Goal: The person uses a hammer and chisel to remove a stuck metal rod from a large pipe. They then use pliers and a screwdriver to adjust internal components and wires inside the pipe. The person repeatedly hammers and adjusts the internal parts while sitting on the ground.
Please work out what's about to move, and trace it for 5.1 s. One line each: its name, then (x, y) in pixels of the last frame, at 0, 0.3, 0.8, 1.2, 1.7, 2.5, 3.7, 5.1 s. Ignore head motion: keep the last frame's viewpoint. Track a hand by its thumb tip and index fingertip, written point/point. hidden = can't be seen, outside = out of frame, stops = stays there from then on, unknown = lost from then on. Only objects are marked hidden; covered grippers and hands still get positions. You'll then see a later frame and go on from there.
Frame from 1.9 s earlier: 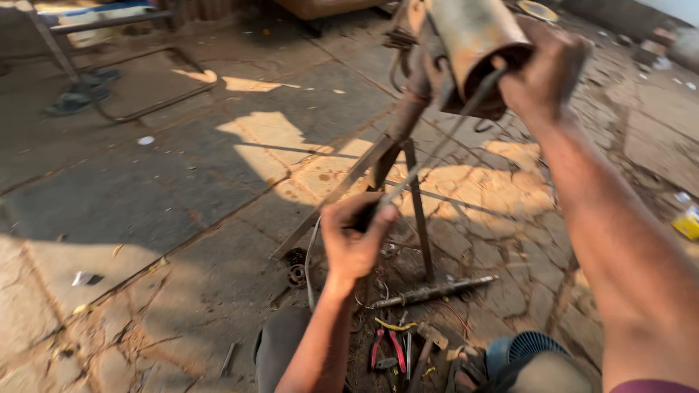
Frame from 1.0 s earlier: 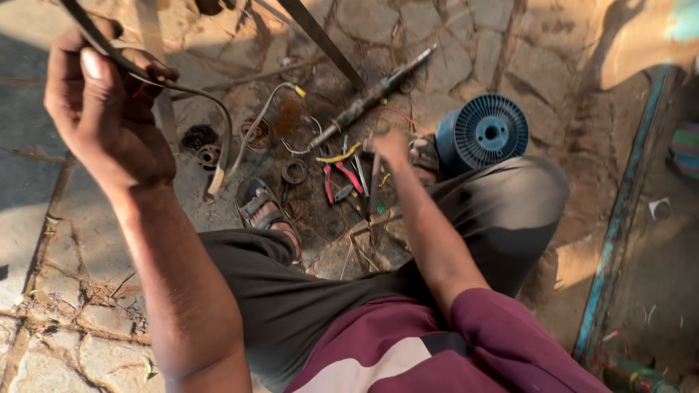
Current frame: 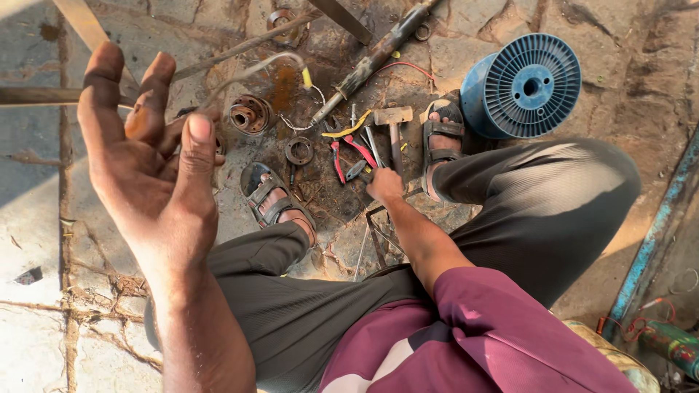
flat grey cable: (71, 97) (39, 113) outside (15, 79) outside hidden hidden hidden
thin blue-handled tool: hidden hidden hidden (278, 128) (263, 120) (282, 76) hidden hidden
red-handled pliers: (346, 151) (346, 151) (346, 151) (346, 151) (346, 151) (332, 137) outside outside
left hand: (208, 118)/(112, 62) (181, 121)/(104, 65) (122, 109)/(49, 40) (201, 92)/(158, 53) (264, 107)/(253, 91) (280, 82)/(295, 33) unknown
right hand: (369, 185)/(373, 178) (314, 190)/(313, 185) (285, 170)/(298, 170) (286, 142)/(288, 149) (284, 144)/(287, 145) (319, 141)/(323, 147) (455, 148)/(584, 11) outside

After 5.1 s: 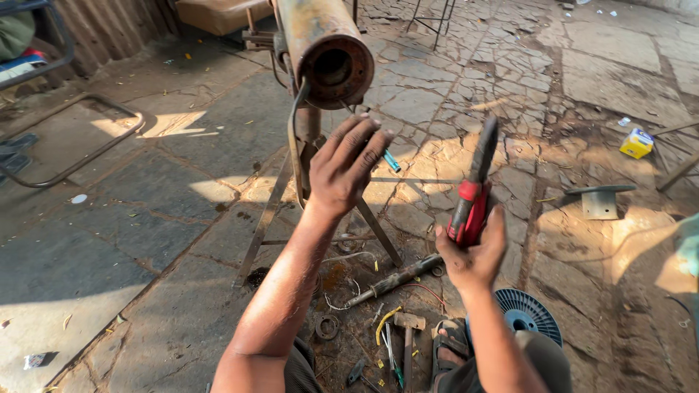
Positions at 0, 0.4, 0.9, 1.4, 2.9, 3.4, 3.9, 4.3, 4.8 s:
thin blue-handled tool: (379, 147) (391, 154) (445, 196) hidden hidden hidden hidden hidden hidden
red-handled pliers: (473, 191) (374, 315) (369, 369) (391, 352) (395, 344) stops
green-handled screwdriver: (394, 366) hidden hidden hidden hidden hidden (364, 344) (324, 239) (198, 122)
left hand: (373, 150)/(386, 128) (390, 156)/(402, 137) (415, 216)/(442, 187) (353, 337)/(345, 329) (327, 308)/(326, 301) (302, 288)/(302, 284) (336, 313)/(331, 308) (306, 264)/(309, 230) (187, 133)/(182, 119)
right hand: (436, 228)/(473, 191) (369, 313)/(375, 317) (354, 366)/(369, 367) (381, 365)/(401, 353) (393, 366)/(392, 371) (384, 367)/(384, 369) (354, 320)/(353, 323) (411, 290)/(417, 265) (405, 277)/(415, 248)

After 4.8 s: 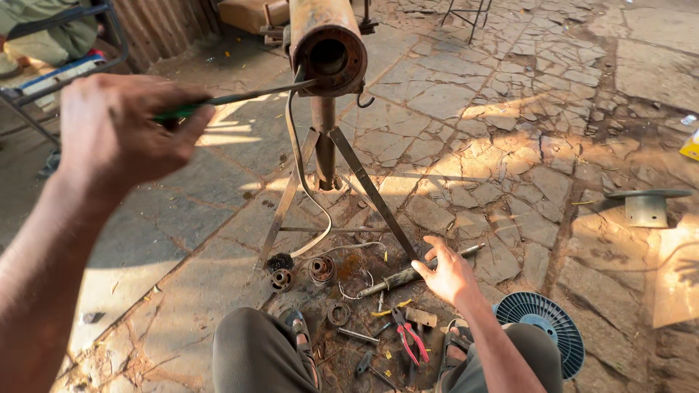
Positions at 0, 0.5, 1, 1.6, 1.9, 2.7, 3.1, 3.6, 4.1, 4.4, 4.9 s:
large rusty metal pipe: (325, 46) (325, 46) (325, 46) (340, 34) (340, 23) (344, 37) (343, 22) (347, 22) (347, 27) (344, 22) (344, 22)
green-handled screwdriver: (218, 102) (224, 108) (263, 79) (294, 68) (310, 65) (313, 81) (361, 84) (364, 85) (364, 87) stops
thin metal retaining ring: hidden hidden hidden hidden hidden hidden (403, 72) (406, 64) (406, 61) stops
left hand: (212, 112)/(209, 101) (201, 110)/(196, 103) (251, 85)/(242, 66) (280, 78)/(267, 70) (300, 69)/(293, 59) (329, 81)/(321, 77) (354, 91)/(335, 93) (355, 99)/(351, 108) (356, 101)/(354, 109) (355, 100)/(354, 111) (357, 108)/(361, 118)
right hand: (415, 265)/(427, 238) (419, 272)/(430, 241) (426, 269)/(438, 240) (419, 271)/(430, 243) (419, 269)/(428, 243) (423, 274)/(433, 249) (416, 272)/(425, 249) (421, 275)/(430, 251) (417, 276)/(426, 251) stops

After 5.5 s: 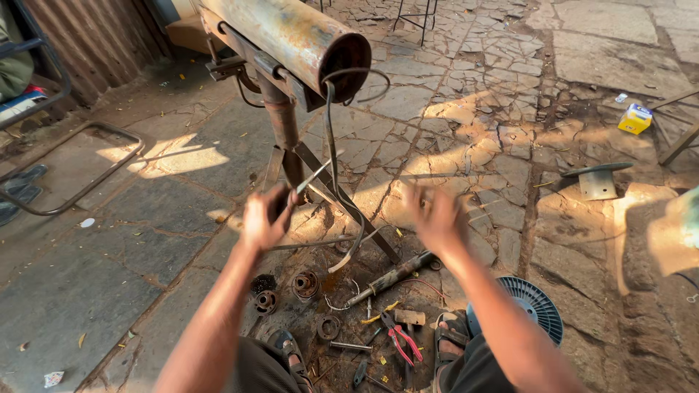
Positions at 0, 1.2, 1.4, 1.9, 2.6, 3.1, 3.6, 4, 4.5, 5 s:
green-handled screwdriver: (306, 183) (220, 241) (224, 241) (389, 340) (370, 374) (370, 374) (370, 374) (370, 374) hidden hidden
small sledge hammer: (410, 320) (410, 320) (410, 320) (410, 320) (410, 320) (427, 302) (447, 281) (483, 253) (433, 278) (447, 264)
steel chisel: (349, 346) (349, 346) (349, 346) (355, 348) (362, 350) (368, 337) (355, 179) (326, 44) (322, 41) (368, 231)
left hand: (295, 199)/(295, 198) (222, 248)/(252, 245) (224, 249)/(255, 244) (371, 349)/(364, 342) (360, 333)/(351, 357) (372, 343)/(364, 347) (353, 204)/(359, 203) (345, 49)/(345, 36) (337, 47)/(341, 35) (363, 242)/(360, 241)
right hand: (404, 194)/(406, 194) (417, 312)/(421, 319) (364, 329)/(370, 335) (404, 364)/(425, 357) (404, 362)/(411, 366) (398, 323)/(402, 326) (412, 305)/(411, 314) (441, 276)/(439, 293) (406, 287)/(412, 301) (414, 281)/(415, 305)

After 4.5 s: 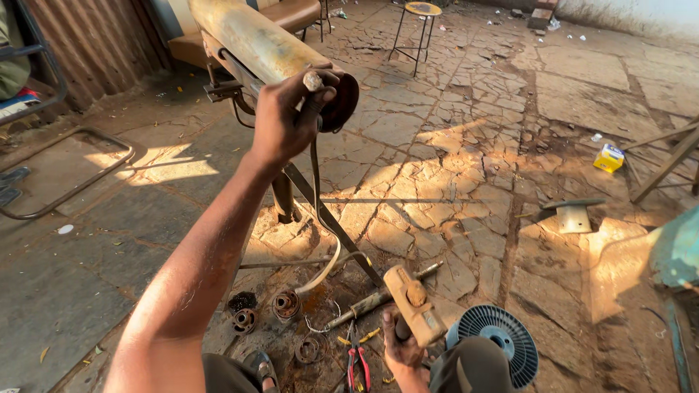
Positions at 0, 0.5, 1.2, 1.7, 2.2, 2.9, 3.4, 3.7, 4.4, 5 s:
small sledge hammer: (413, 307) (427, 293) (450, 296) (441, 295) (437, 273) (394, 138) (476, 193) (430, 163) (387, 125) (432, 177)
steel chisel: (313, 82) (349, 259) (308, 69) (307, 84) (309, 89) (328, 84) (328, 83) (325, 85) (315, 87) (308, 90)
left hand: (326, 90)/(330, 80) (343, 271)/(340, 269) (329, 83)/(327, 74) (324, 95)/(325, 82) (327, 91)/(333, 64) (343, 95)/(339, 70) (340, 90)/(337, 70) (340, 93)/(339, 71) (327, 94)/(331, 74) (325, 94)/(329, 75)
right hand: (385, 315)/(391, 329) (393, 310)/(394, 335) (406, 316)/(402, 343) (403, 317)/(401, 342) (399, 282)/(397, 281) (375, 146)/(380, 149) (392, 133)/(392, 144) (383, 130)/(387, 142) (389, 132)/(389, 133) (388, 139)/(394, 151)

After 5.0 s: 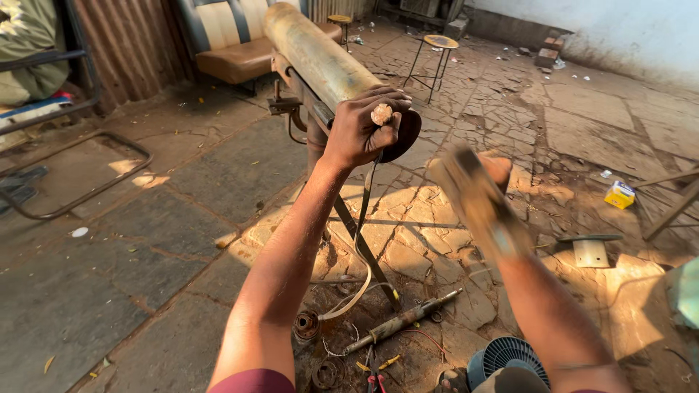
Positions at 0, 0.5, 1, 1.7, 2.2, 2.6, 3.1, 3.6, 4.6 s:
large rusty metal pipe: (325, 66) (325, 66) (325, 66) (325, 66) (325, 66) (325, 66) (325, 66) (325, 66) (323, 83)
small sledge hammer: (481, 205) (416, 176) (421, 170) (504, 261) (431, 143) (474, 219) (438, 148) (399, 94) (425, 256)
steel chisel: (381, 115) (389, 114) (388, 113) (391, 115) (384, 107) (397, 111) (391, 105) (351, 96) (239, 72)
left hand: (406, 120)/(406, 102) (409, 125)/(411, 100) (411, 115)/(415, 98) (409, 117)/(413, 99) (404, 121)/(408, 95) (411, 117)/(415, 98) (404, 110)/(410, 91) (415, 114)/(411, 96) (264, 69)/(277, 85)
right hand: (451, 166)/(454, 178) (428, 153)/(436, 169) (419, 158)/(430, 170) (478, 178)/(479, 180) (456, 160)/(456, 157) (459, 168)/(458, 167) (453, 158)/(454, 167) (423, 135)/(429, 153) (425, 295)/(421, 307)

